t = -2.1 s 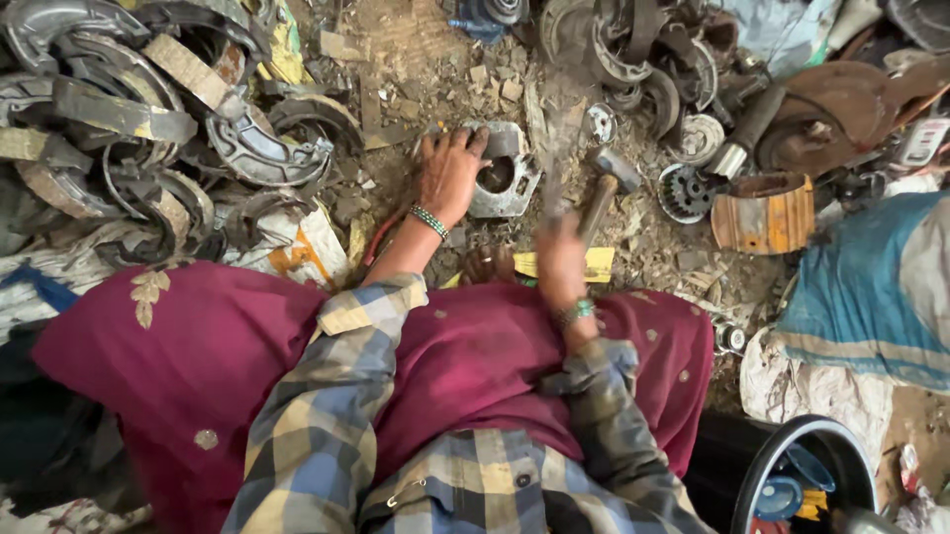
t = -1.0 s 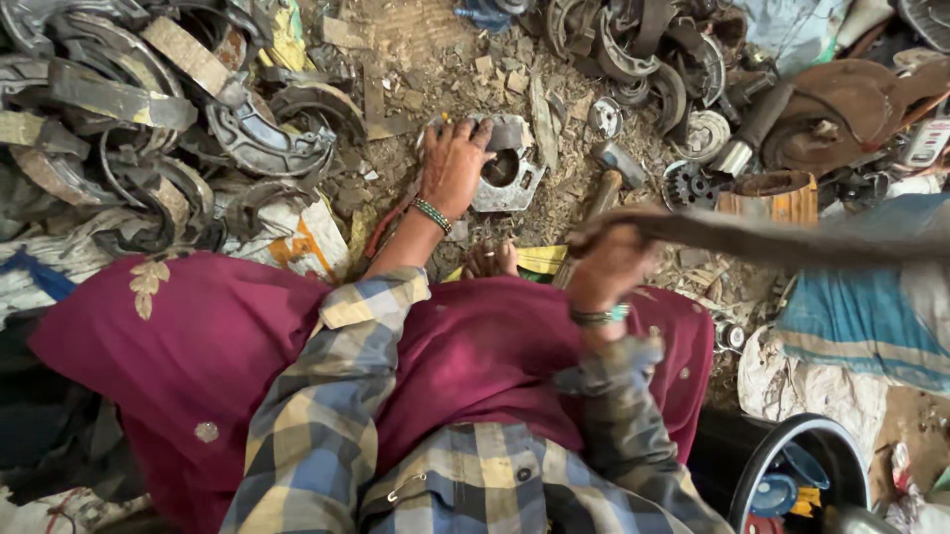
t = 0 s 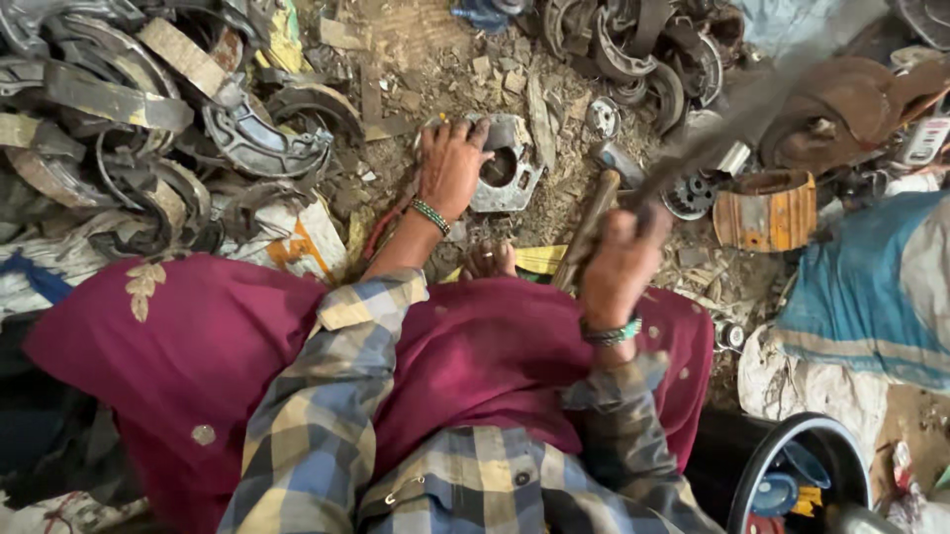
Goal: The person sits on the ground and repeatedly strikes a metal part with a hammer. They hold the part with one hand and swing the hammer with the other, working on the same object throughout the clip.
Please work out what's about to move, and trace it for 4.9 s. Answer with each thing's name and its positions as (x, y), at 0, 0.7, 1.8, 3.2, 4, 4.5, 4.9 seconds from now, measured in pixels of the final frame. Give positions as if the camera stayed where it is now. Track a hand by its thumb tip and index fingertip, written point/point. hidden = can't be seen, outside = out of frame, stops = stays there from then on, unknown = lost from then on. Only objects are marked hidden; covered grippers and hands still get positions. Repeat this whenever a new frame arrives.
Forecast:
long dark machete: (739, 119) (827, 199) (771, 105) (779, 181) (554, 118) (530, 141) (823, 187)
right hand: (616, 223)/(625, 205) (663, 220)/(671, 199) (647, 212)/(650, 196) (627, 205)/(634, 192) (540, 221)/(553, 211) (545, 220)/(561, 215) (664, 215)/(662, 199)

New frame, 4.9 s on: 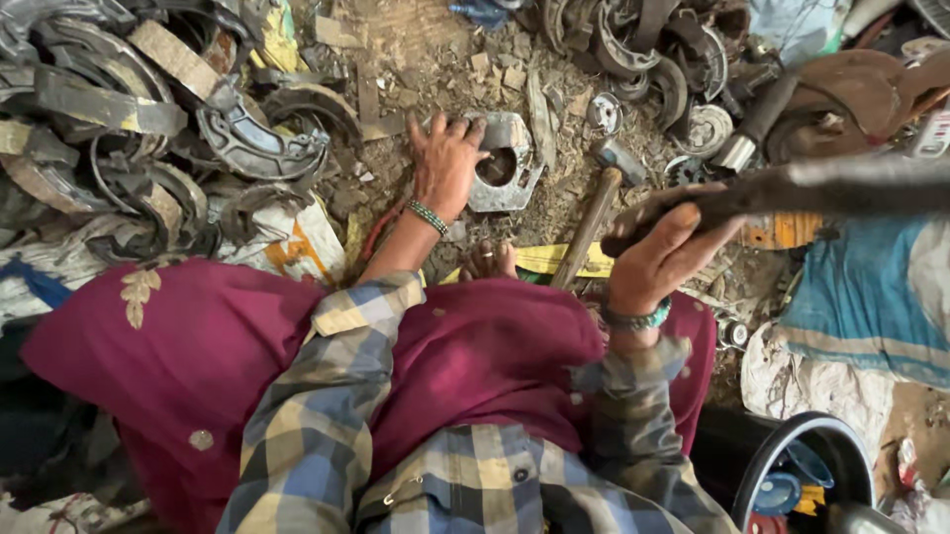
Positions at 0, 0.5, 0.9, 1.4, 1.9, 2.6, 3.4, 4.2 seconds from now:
long dark machete: (831, 188) (735, 108) (564, 141) (544, 125) (550, 160) stops
curved metal brake shoe: (477, 132) (476, 136) (472, 126) (474, 130) (468, 132) (454, 99) (441, 116) (454, 123)
left hand: (482, 152)/(480, 124) (488, 153)/(488, 127) (485, 144)/(482, 117) (485, 148)/(480, 120) (492, 160)/(483, 114) (472, 121)/(450, 100) (465, 119)/(434, 97) (456, 105)/(448, 109)
right hand: (667, 215)/(665, 199) (617, 211)/(618, 205) (542, 218)/(556, 216) (549, 214)/(565, 209) (529, 223)/(539, 229) (519, 224)/(534, 228) (518, 226)/(533, 227) (527, 224)/(534, 224)

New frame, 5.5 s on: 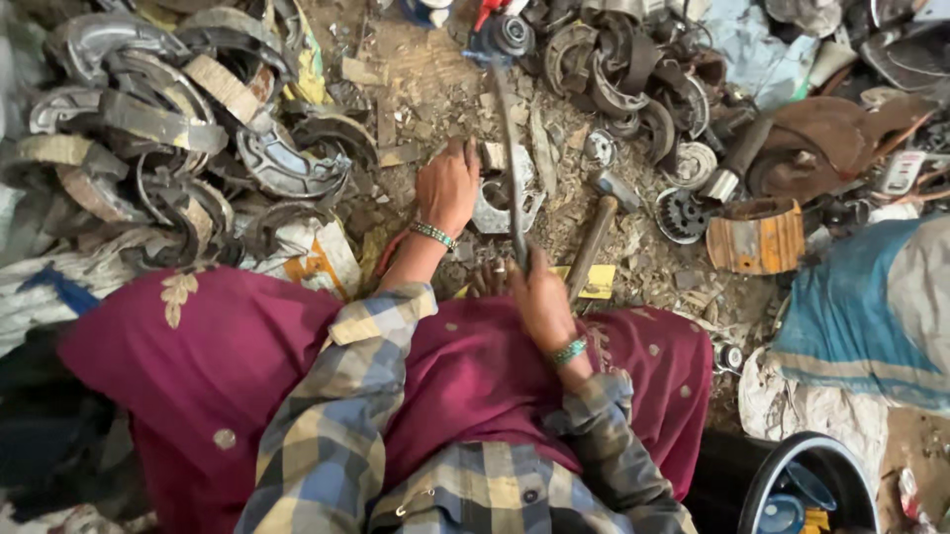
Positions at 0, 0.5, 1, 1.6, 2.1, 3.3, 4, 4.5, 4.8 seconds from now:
long dark machete: (511, 163) (513, 161) (536, 159) (511, 165) (559, 140) (546, 148) (539, 164) (478, 165) (628, 126)
curved metal brake shoe: (472, 156) (473, 160) (469, 156) (467, 159) (468, 160) (470, 161) (470, 160) (437, 176) (446, 169)
left hand: (475, 139)/(462, 150) (487, 144)/(471, 158) (477, 136)/(463, 153) (484, 142)/(466, 152) (486, 143)/(466, 156) (492, 144)/(471, 154) (493, 147)/(470, 158) (454, 162)/(436, 194) (448, 157)/(423, 178)
right hand: (513, 262)/(532, 240) (516, 253)/(533, 234) (537, 255)/(555, 240) (514, 250)/(533, 237) (534, 249)/(551, 238) (545, 247)/(563, 234) (521, 255)/(538, 249) (490, 267)/(512, 254) (538, 262)/(559, 250)

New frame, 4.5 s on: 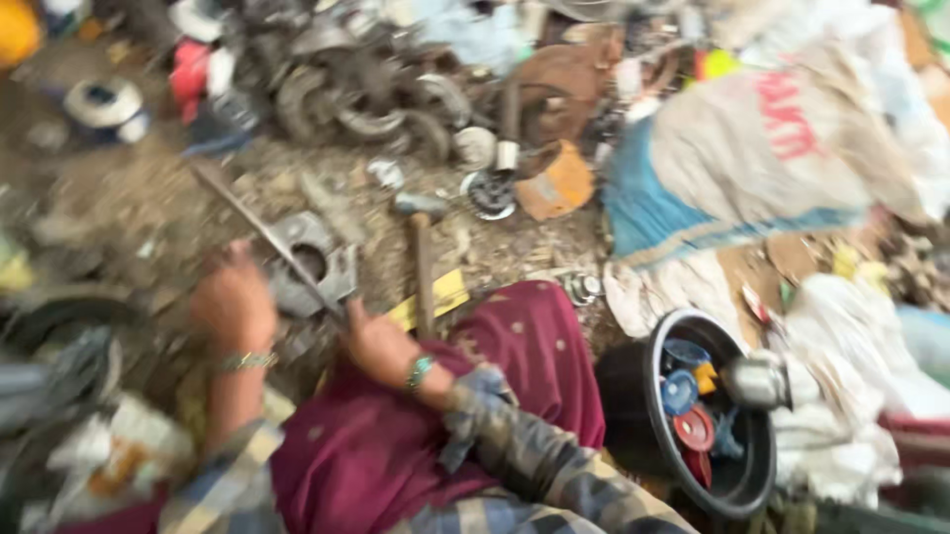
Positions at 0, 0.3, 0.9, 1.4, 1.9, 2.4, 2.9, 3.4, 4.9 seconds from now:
long dark machete: (270, 237) (378, 144) (527, 118) (415, 151) (346, 179) (314, 213) (381, 165) (536, 167) (370, 154)
curved metal brake shoe: (237, 267) (243, 256) (263, 235) stops
left hand: (246, 244)/(249, 283) (235, 244)/(224, 276) (261, 217)/(253, 238) (271, 217)/(258, 238) (277, 224)/(265, 232) (272, 219)/(262, 236) (266, 215)/(261, 239) (270, 221)/(260, 243) (279, 220)/(262, 231)
right hand: (341, 325)/(356, 300) (369, 304)/(385, 282) (436, 250)/(435, 244) (417, 259)/(423, 252) (378, 289)/(384, 276) (363, 299)/(374, 280) (389, 274)/(402, 259) (414, 254)/(425, 233) (391, 270)/(399, 259)

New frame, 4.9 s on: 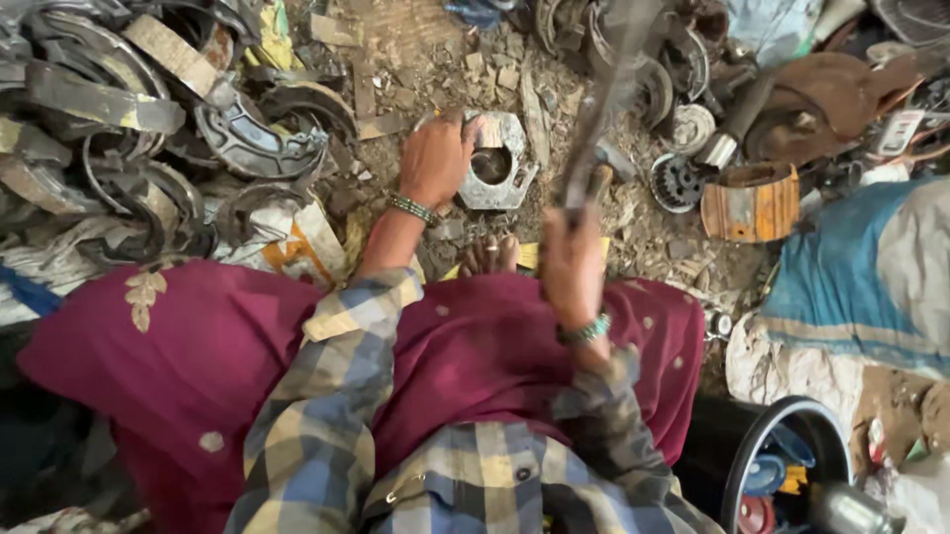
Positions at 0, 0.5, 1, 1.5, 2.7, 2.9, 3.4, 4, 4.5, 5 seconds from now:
long dark machete: (601, 96) (551, 99) (519, 119) (536, 121) (504, 129) (594, 103) (541, 110) (544, 105) (520, 121) (506, 119)
right hand: (556, 217)/(565, 211) (521, 217)/(534, 212) (507, 213)/(523, 201) (529, 209)/(547, 201) (508, 225)/(524, 215) (549, 223)/(560, 211) (523, 217)/(541, 206) (528, 220)/(543, 210) (514, 225)/(525, 217) (515, 214)/(535, 208)

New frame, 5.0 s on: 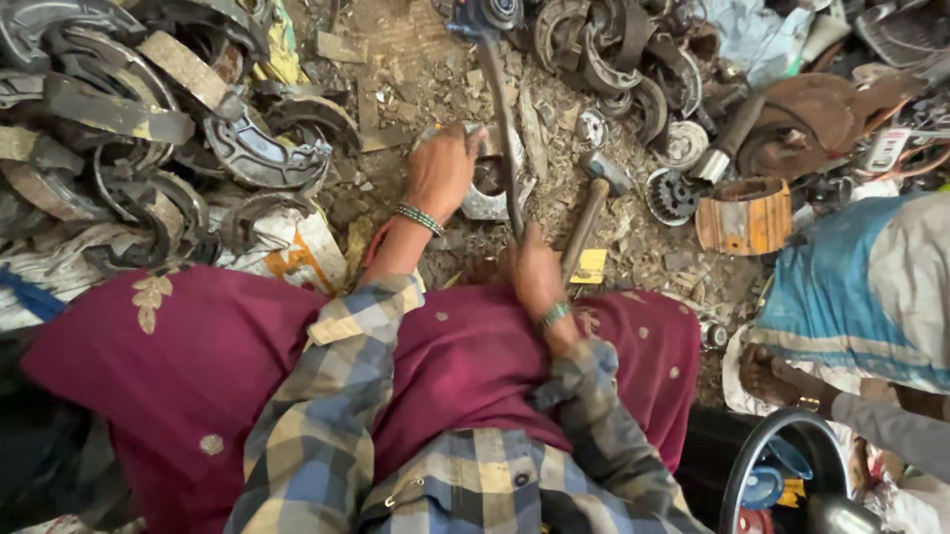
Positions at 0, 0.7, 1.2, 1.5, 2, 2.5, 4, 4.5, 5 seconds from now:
long dark machete: (505, 133) (534, 141) (513, 140) (800, 197) (645, 112) (553, 120) (746, 224) (814, 250) (775, 131)
right hand: (513, 226)/(532, 221) (520, 232)/(534, 225) (510, 238)/(526, 228) (639, 222)/(634, 213) (579, 219)/(584, 215) (531, 229)/(543, 224) (583, 222)/(594, 213) (632, 229)/(630, 215) (614, 228)/(614, 217)

